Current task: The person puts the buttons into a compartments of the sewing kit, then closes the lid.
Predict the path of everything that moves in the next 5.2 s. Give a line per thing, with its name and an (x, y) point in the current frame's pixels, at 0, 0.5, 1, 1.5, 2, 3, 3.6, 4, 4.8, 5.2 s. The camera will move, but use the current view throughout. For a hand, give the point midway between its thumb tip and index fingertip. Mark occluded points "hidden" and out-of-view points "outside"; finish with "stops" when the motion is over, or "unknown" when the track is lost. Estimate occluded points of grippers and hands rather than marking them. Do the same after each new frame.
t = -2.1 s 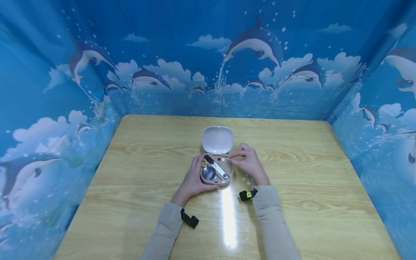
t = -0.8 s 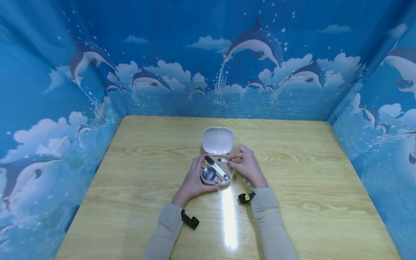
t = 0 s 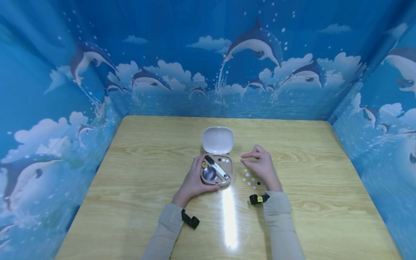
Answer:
small cream button: (246, 171) (246, 171) (246, 171) (246, 172) (246, 171) (246, 171) (245, 171) (245, 166) (232, 161) (227, 161)
right hand: (241, 159) (246, 164) (246, 170) (245, 170) (246, 171) (246, 171) (245, 170) (246, 167) (234, 161) (226, 162)

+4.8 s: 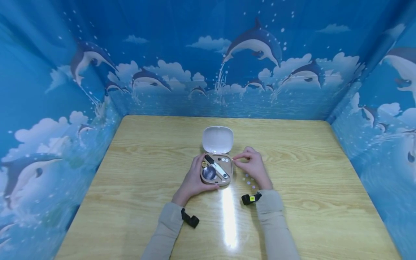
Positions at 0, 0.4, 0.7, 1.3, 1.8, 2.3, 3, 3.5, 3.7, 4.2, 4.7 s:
small cream button: (232, 160) (227, 161) (223, 163) stops
right hand: (233, 160) (226, 161) (223, 163) (221, 163) (220, 162) (222, 161) (236, 159) (246, 165) (247, 168) (249, 173) (247, 175)

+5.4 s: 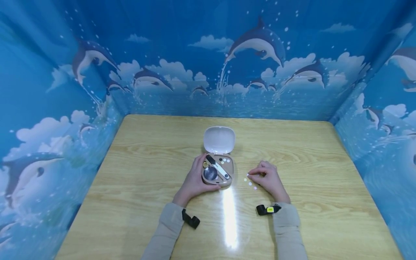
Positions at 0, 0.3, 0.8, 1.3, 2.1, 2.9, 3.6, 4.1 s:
small white button: (248, 175) (248, 175) (248, 174) (249, 171) (245, 163) (232, 160) (226, 163) (226, 163)
right hand: (248, 176) (249, 175) (249, 175) (250, 173) (245, 165) (233, 160) (226, 164) (226, 164)

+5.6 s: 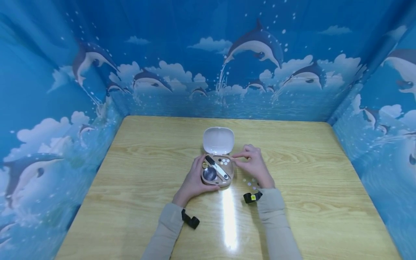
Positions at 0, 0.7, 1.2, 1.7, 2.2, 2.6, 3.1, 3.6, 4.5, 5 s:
right hand: (232, 159) (244, 159) (254, 163) (259, 171) (257, 174) (257, 175) (256, 175) (256, 175) (256, 174) (253, 170)

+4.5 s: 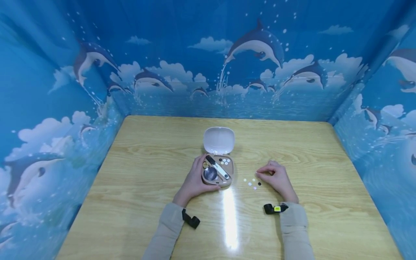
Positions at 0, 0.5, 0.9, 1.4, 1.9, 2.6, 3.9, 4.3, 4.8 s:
small pink button: (256, 173) (253, 170) (249, 166) (243, 162) (234, 162) (229, 164) stops
right hand: (257, 174) (254, 170) (250, 166) (243, 162) (235, 163) (229, 165) (228, 165) (228, 164) (231, 162)

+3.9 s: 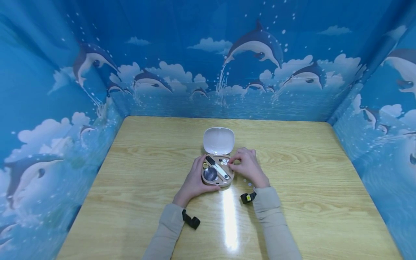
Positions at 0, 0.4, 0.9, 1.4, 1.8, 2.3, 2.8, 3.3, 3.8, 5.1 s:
right hand: (228, 165) (228, 165) (231, 162) (239, 161) (246, 163) (248, 172) (244, 179) (244, 181) (245, 181) (243, 176)

